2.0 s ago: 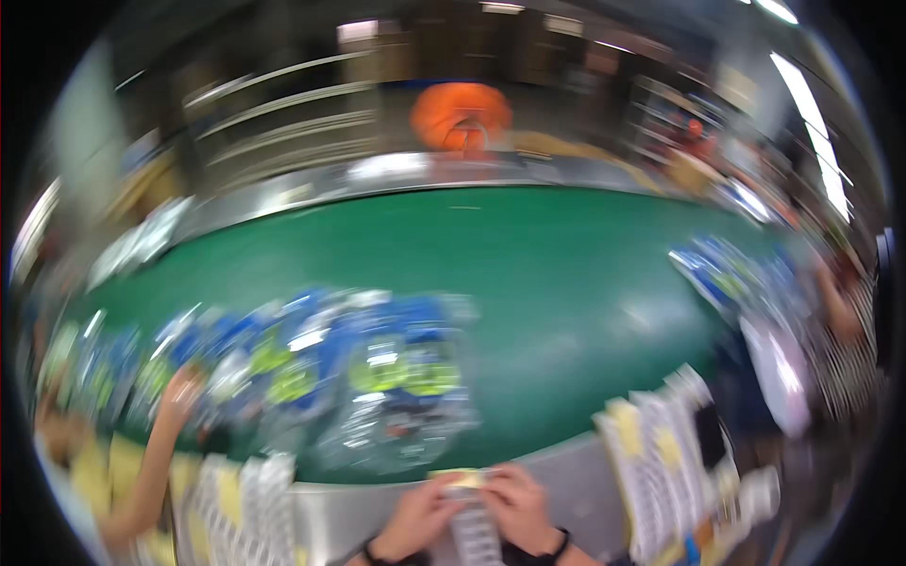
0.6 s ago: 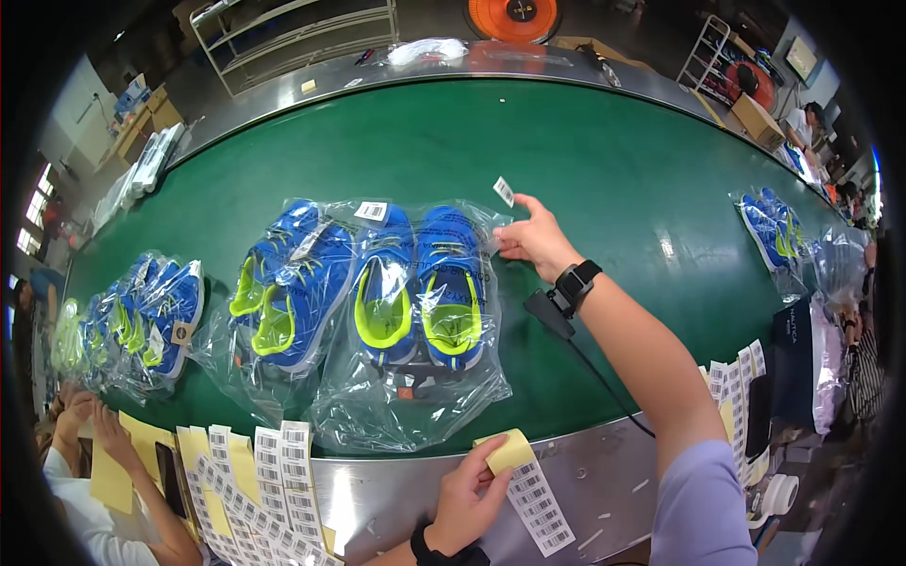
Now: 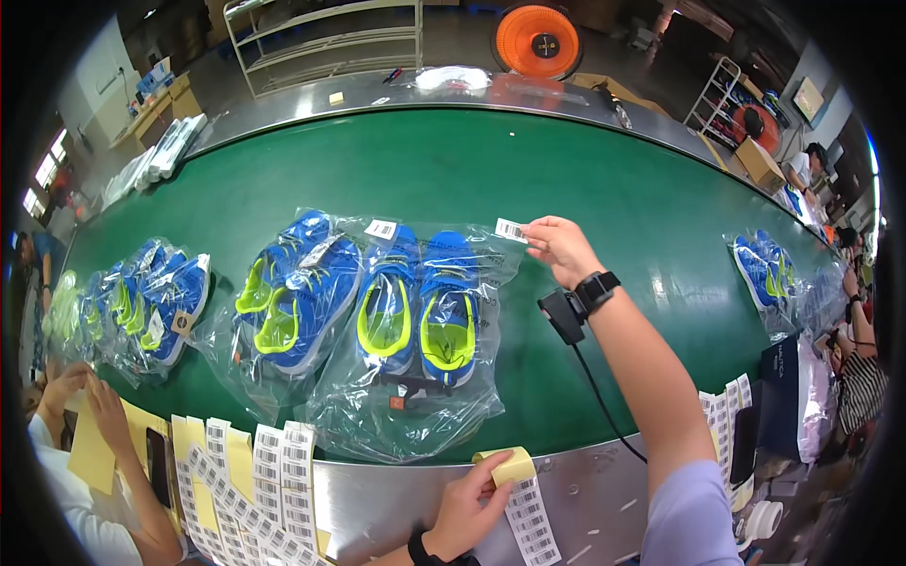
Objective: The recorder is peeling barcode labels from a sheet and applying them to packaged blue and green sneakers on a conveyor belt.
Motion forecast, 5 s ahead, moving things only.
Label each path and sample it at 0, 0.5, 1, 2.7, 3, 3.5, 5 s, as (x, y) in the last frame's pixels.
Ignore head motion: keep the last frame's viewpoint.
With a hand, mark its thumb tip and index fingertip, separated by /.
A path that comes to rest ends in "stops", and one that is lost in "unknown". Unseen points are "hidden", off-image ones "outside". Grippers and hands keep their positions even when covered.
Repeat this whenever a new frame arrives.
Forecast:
barcode label strip with yellow backing: (524, 502) (525, 505) (511, 505) (508, 508) (505, 513) (512, 500) (533, 493)
bagged pair of blue sneakers: (418, 318) (404, 319) (289, 309) stops
bagged pair of blue sneakers: (764, 272) (764, 272) (764, 272) (764, 272) (764, 272) (764, 272) (470, 307)
white barcode label: (511, 231) (491, 245) (371, 231) stops
white barcode label: hidden hidden hidden (516, 464) (516, 469) (591, 241) (548, 240)
left hand: (510, 487)/(508, 456) (510, 485)/(507, 455) (494, 476)/(493, 452) (507, 488)/(513, 469) (507, 489)/(513, 471) (506, 494)/(502, 456) (520, 487)/(517, 454)
right hand: (523, 227)/(529, 228) (502, 247)/(509, 230) (689, 264)/(691, 264) (528, 481)/(531, 477) (533, 481)/(535, 476) (597, 301)/(619, 262) (575, 246)/(590, 234)

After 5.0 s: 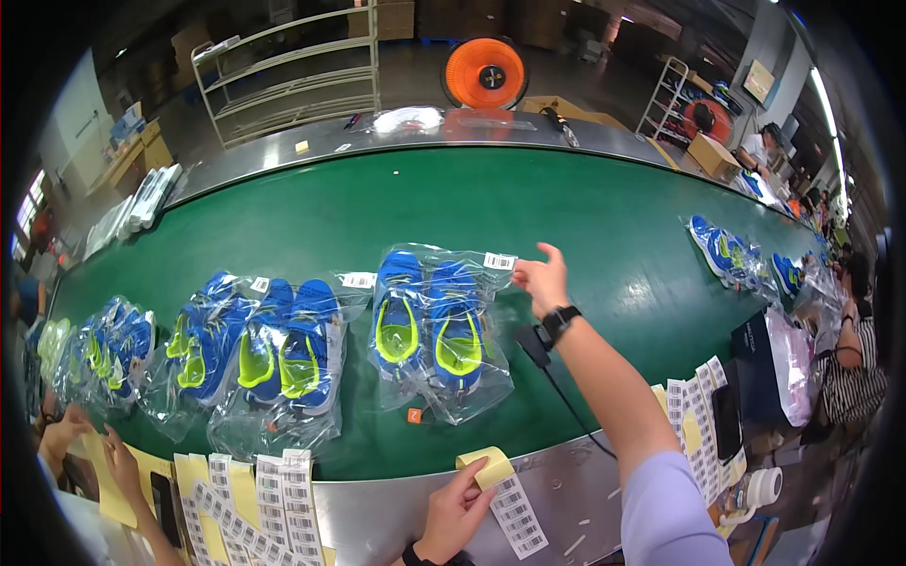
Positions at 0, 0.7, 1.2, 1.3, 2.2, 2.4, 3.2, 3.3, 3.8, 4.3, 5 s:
barcode label strip with yellow backing: (507, 498) (502, 498) (497, 498) (500, 494) (478, 469) (481, 469) (460, 468) (457, 470) (472, 516) (436, 509) (421, 517)
bagged pair of blue sneakers: (429, 333) (395, 313) stops
bagged pair of blue sneakers: (722, 252) (722, 252) (722, 252) (722, 252) (722, 252) (722, 252) (722, 252) (722, 252) (722, 252) (722, 252) (677, 249)
white barcode label: (498, 262) (463, 249) stops
white barcode label: hidden hidden hidden hidden hidden hidden hidden hidden hidden (488, 362) (692, 243)
left hand: (493, 493)/(485, 462) (488, 485)/(487, 461) (497, 483)/(497, 468) (502, 484)/(503, 471) (504, 486)/(506, 474) (509, 484)/(510, 478) (497, 483)/(498, 468) (496, 486)/(496, 472) (479, 509)/(474, 467) (427, 514)/(408, 471) (416, 527)/(404, 495)
right hand: (521, 264)/(536, 250) (517, 480)/(514, 448) (519, 479)/(516, 467) (524, 481)/(521, 475) (517, 486)/(518, 479) (510, 491)/(511, 484) (501, 493)/(497, 484) (501, 496)/(496, 487) (486, 498)/(485, 491) (524, 384)/(529, 356) (687, 287)/(695, 250)

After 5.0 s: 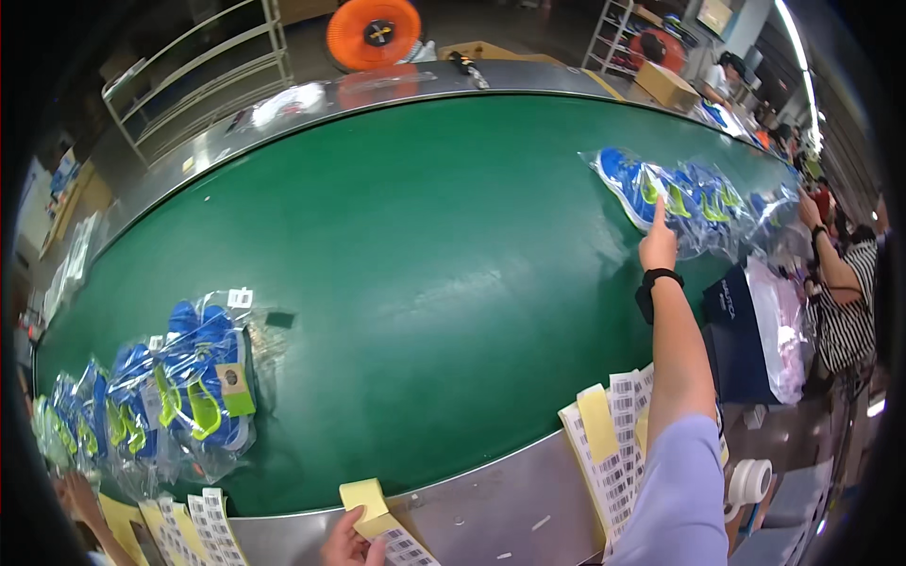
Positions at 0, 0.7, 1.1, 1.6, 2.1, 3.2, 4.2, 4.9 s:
barcode label strip with yellow backing: (379, 526) (396, 521) (411, 518) (414, 516) (423, 513) (427, 494) (403, 508) (411, 510)
bagged pair of blue sneakers: (641, 194) (352, 351) (352, 351) (352, 351) (353, 347) (259, 356) stops
white barcode label: (657, 187) (298, 150) (487, 230) (474, 218) (437, 246) (345, 292) stops
left hand: (376, 537)/(358, 506) (396, 523)/(380, 489) (410, 523)/(396, 490) (412, 525)/(397, 493) (419, 525)/(406, 495) (417, 499)/(392, 460) (406, 506)/(404, 486) (415, 509)/(418, 498)
right hand: (655, 237)/(662, 195) (335, 253)/(295, 170) (462, 258)/(490, 232) (479, 217)/(479, 212) (437, 235)/(439, 238) (367, 415)/(360, 398) (416, 502)/(412, 494) (431, 503)/(430, 500)

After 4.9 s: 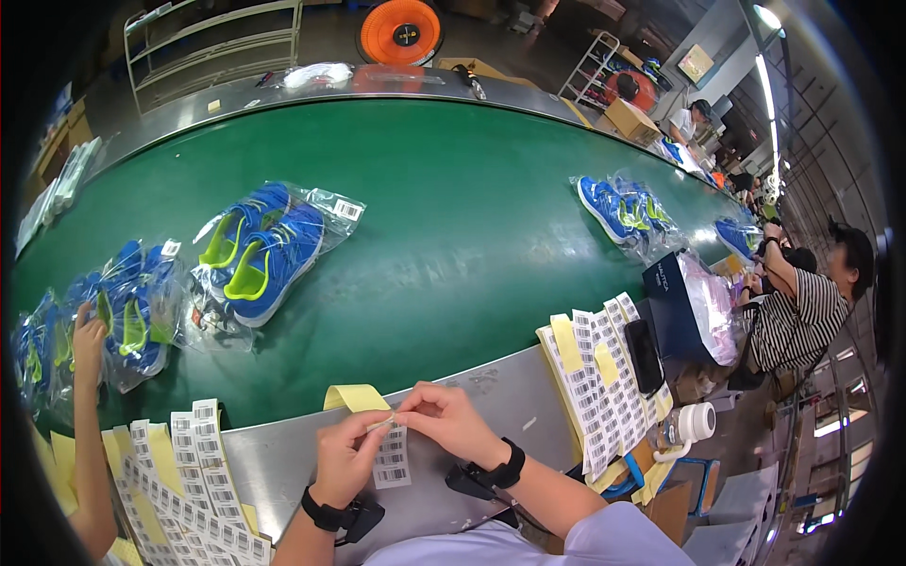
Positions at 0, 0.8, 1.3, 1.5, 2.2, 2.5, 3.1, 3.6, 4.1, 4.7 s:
barcode label strip with yellow backing: (379, 429) (369, 413) (365, 423) (371, 420) (378, 412) (380, 416) (376, 419) (383, 417) stops
bagged pair of blue sneakers: (612, 209) (612, 209) (598, 212) (525, 218) (405, 249) (413, 253) (392, 246) (376, 243) (370, 246) (272, 267)
white barcode label: (385, 420) (539, 242) (587, 183) (560, 169) (414, 117) (445, 157) (468, 126) (396, 168) (404, 165) (319, 180)
left hand: (384, 427)/(387, 416) (368, 425)/(354, 390) (373, 446)/(360, 415) (380, 435)/(367, 403) (389, 423)/(381, 397) (398, 430)/(384, 403) (387, 431)/(378, 405) (396, 429)/(384, 403) (400, 429)/(387, 402) (396, 417)/(386, 395)
right hand: (400, 419)/(398, 418) (584, 242)/(595, 206) (607, 228)/(598, 195) (528, 241)/(520, 192) (423, 188)/(439, 134) (447, 180)/(460, 168) (464, 168)/(487, 146) (436, 173)/(445, 171) (439, 168)/(446, 168) (470, 216)/(470, 205)

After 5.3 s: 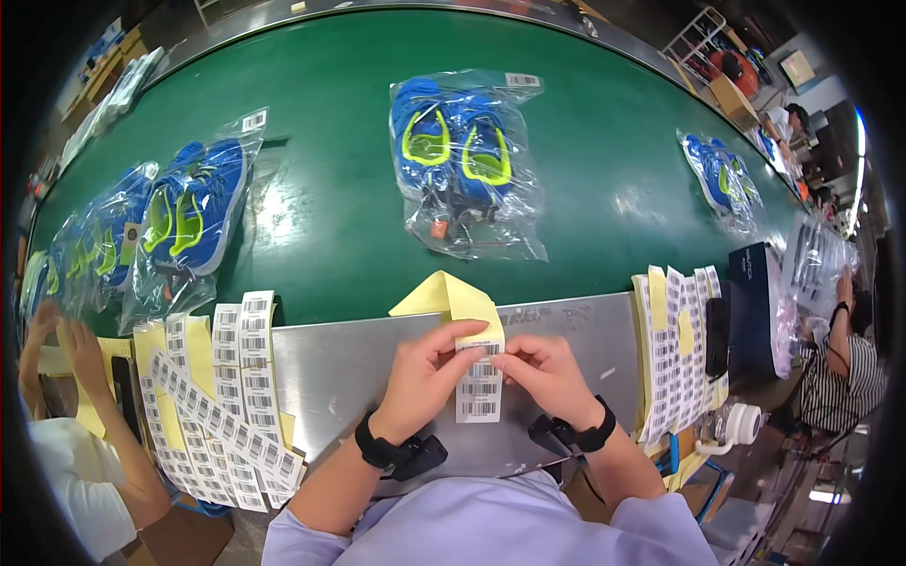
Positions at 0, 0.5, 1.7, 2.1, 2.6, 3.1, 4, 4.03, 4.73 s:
barcode label strip with yellow backing: (474, 337) (461, 340) (431, 313) (426, 310) (457, 333) (441, 336) (453, 336) stops
bagged pair of blue sneakers: (715, 177) (715, 177) hidden (480, 174) (476, 164) (472, 166) (464, 173) (461, 174) (455, 178)
white barcode label: (481, 348) (475, 346) hidden (501, 77) (649, 89) (585, 130) (547, 144) (547, 144) (553, 150)
left hand: (476, 354)/(483, 329) (459, 355)/(463, 331) (479, 367)/(473, 338) (479, 358)/(482, 331) (471, 381)/(472, 348) (438, 380)/(444, 346) (455, 379)/(456, 343) (455, 379)/(457, 344) (443, 365)/(448, 338)

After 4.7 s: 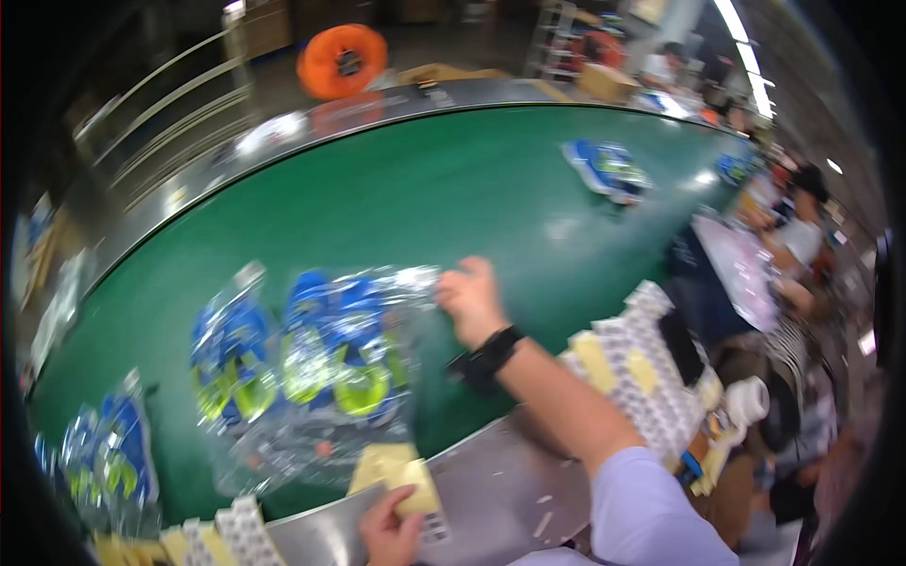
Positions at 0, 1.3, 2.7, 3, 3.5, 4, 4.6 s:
barcode label strip with yellow backing: (408, 484) (395, 518) (331, 518) (341, 523) (347, 521) stops
bagged pair of blue sneakers: (340, 361) (230, 389) stops
bagged pair of blue sneakers: (609, 170) (609, 170) (609, 170) (609, 170) (551, 175) (285, 418) (329, 391)
white barcode label: (418, 279) (289, 295) stops
white barcode label: hidden hidden (412, 345) (534, 176) (546, 139) (268, 206) (399, 277)
left hand: (408, 512)/(403, 489) (408, 545)/(400, 526) (347, 536)/(334, 516) (356, 547)/(345, 529) (379, 550)/(367, 535) stops
right hand: (436, 280)/(441, 276) (428, 539)/(421, 534) (455, 427)/(450, 346) (524, 236)/(545, 185) (542, 179)/(553, 145) (323, 313)/(309, 222) (390, 325)/(410, 282)

